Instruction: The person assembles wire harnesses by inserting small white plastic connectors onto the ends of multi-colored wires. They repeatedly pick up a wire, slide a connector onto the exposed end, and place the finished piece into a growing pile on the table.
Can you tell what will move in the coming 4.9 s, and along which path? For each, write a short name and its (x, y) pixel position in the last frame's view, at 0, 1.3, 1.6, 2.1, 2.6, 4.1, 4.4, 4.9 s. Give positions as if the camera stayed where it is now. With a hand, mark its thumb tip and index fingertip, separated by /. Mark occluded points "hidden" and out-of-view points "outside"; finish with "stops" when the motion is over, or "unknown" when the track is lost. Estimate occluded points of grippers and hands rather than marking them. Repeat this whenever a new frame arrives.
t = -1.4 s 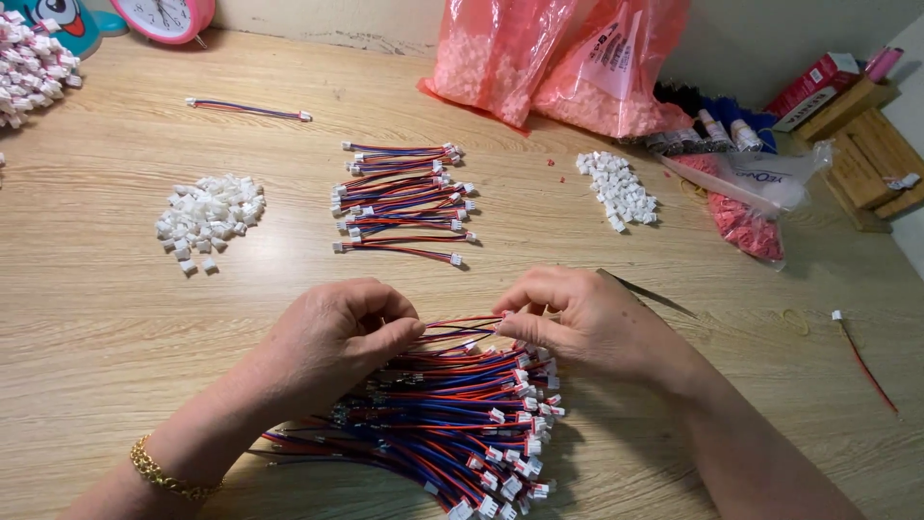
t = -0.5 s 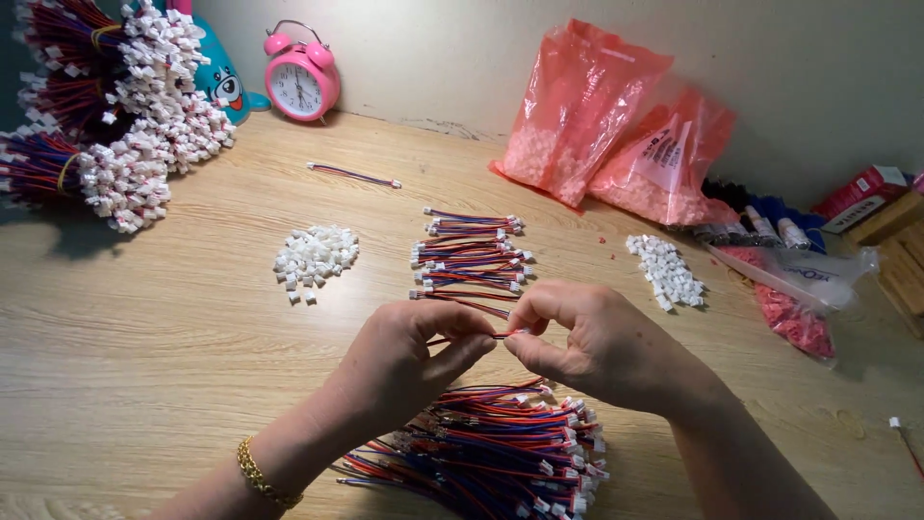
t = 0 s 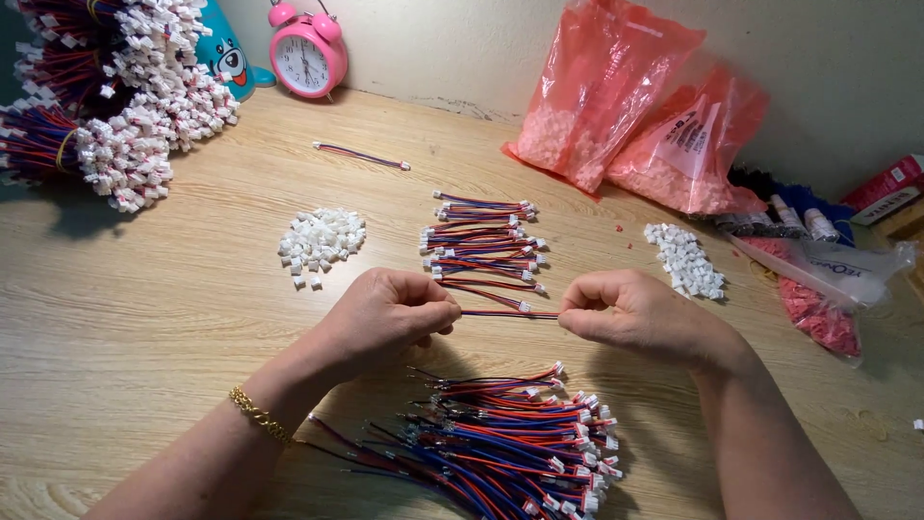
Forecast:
red and blue wire harness: (502, 313) (475, 301) (474, 301) (467, 291) (459, 295) stops
left hand: (455, 312)/(458, 316) (446, 295)/(446, 302) (445, 292)/(447, 300) (438, 283)/(444, 283) (448, 294)/(448, 294) stops
right hand: (571, 324)/(570, 335) (500, 308)/(510, 324) (495, 310)/(495, 319) (477, 296)/(471, 300) (469, 297)/(466, 301) stops

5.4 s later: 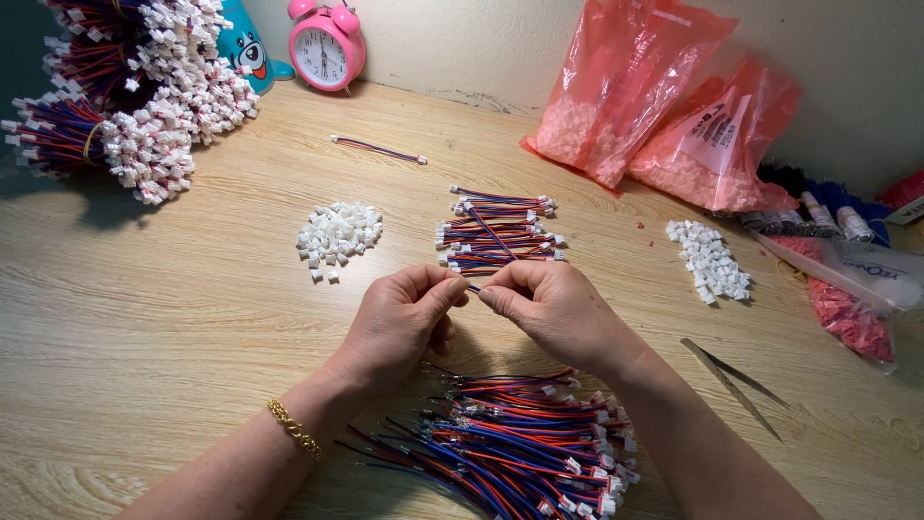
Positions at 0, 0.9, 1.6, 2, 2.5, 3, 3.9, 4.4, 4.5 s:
small white plastic connector: (316, 274) hidden hidden (446, 295) (460, 298) (464, 302) (463, 301) hidden hidden
left hand: (462, 281)/(469, 289) (418, 261)/(421, 253) (358, 274)/(350, 270) (445, 298)/(449, 290) (453, 293)/(466, 288) (453, 296)/(466, 291) (456, 295)/(467, 291) (464, 303)/(466, 303) (464, 300)/(467, 302)
right hand: (486, 292)/(480, 300) (488, 291)/(482, 297) (494, 289)/(486, 298) (488, 299)/(483, 309) (484, 304)/(484, 320) (485, 304)/(489, 322) (483, 304)/(491, 321) (479, 302)/(481, 313) (477, 300)/(477, 308)

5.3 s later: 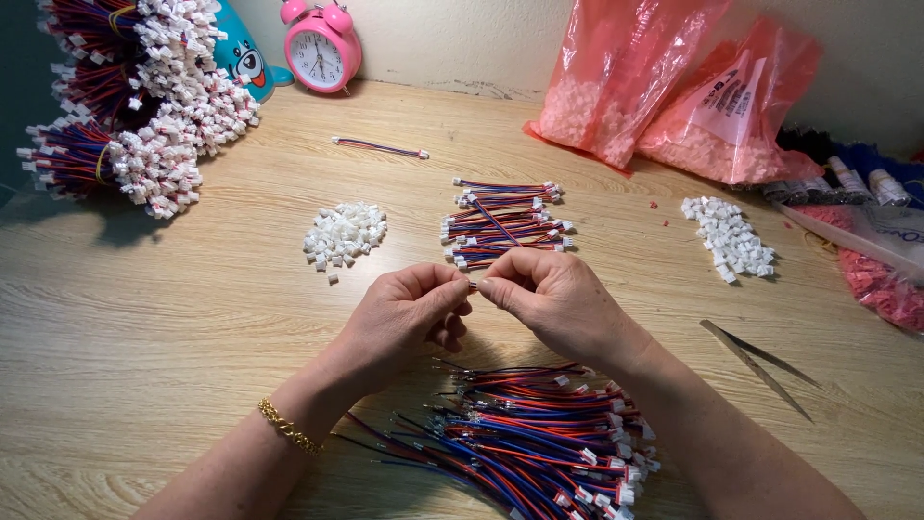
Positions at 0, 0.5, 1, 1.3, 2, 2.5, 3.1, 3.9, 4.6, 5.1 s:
red and blue wire harness: (474, 283) (479, 285) (477, 286) (479, 289) (486, 289) (482, 290) (484, 285) (499, 296) stops
red and blue wire harness: hidden hidden hidden hidden hidden hidden hidden (559, 362) (533, 315) (512, 315)
small white plastic connector: hidden hidden (463, 288) (467, 289) (470, 291) hidden hidden (440, 284) hidden hidden
left hand: (468, 283)/(475, 292) (467, 289)/(474, 291) (457, 281)/(466, 277) (459, 280)/(470, 275) (462, 287)/(473, 278) (466, 291)/(475, 281) (465, 280)/(471, 270) (533, 395)/(531, 380) (517, 324)/(511, 287) (492, 316)/(489, 329)
right hand: (485, 284)/(482, 292) (487, 282)/(484, 289) (491, 289)/(488, 299) (486, 293)/(485, 302) (490, 290)/(489, 301) (487, 292)/(486, 305) (495, 274)/(486, 282) (586, 353)/(581, 355) (570, 317)/(563, 299) (538, 316)/(529, 294)

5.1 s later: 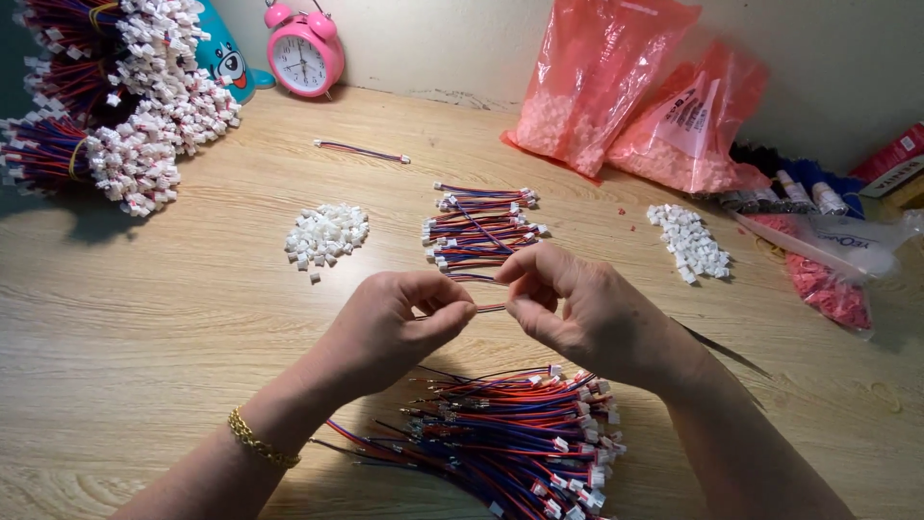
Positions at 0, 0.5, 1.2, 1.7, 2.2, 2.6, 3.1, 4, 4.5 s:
red and blue wire harness: (489, 308) (479, 293) (456, 284) stops
left hand: (470, 308)/(468, 322) (438, 293)/(440, 298) (441, 281)/(445, 275) (434, 273)/(442, 279) (436, 273)/(441, 276) (436, 268)/(442, 267) (446, 275)/(448, 280) (444, 282)/(448, 287) (437, 277)/(444, 288)
right hand: (513, 308)/(505, 287) (518, 282)/(505, 270) (472, 286)/(468, 294) (465, 273)/(467, 285) (467, 273)/(462, 283) (468, 276)/(465, 279) (467, 281)/(462, 283) stops

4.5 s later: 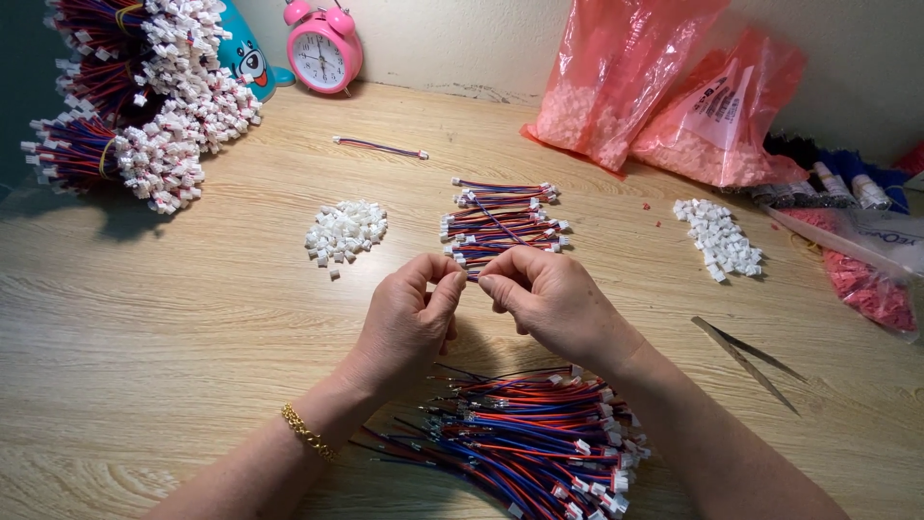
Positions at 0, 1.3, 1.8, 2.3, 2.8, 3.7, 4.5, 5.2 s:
red and blue wire harness: (472, 277) (491, 270) (482, 282) stops
small white plastic connector: (333, 273) (333, 273) hidden hidden hidden (458, 280) (466, 286) (467, 290)
left hand: (457, 276)/(463, 287) (431, 263)/(440, 241) (340, 276)/(337, 273) (441, 266)/(448, 263) (456, 280)/(467, 267) (450, 279)/(465, 270) (454, 287)/(466, 278) (456, 289)/(469, 280)
right hand: (488, 282)/(479, 287) (503, 273)/(496, 275) (497, 282)/(491, 290) stops

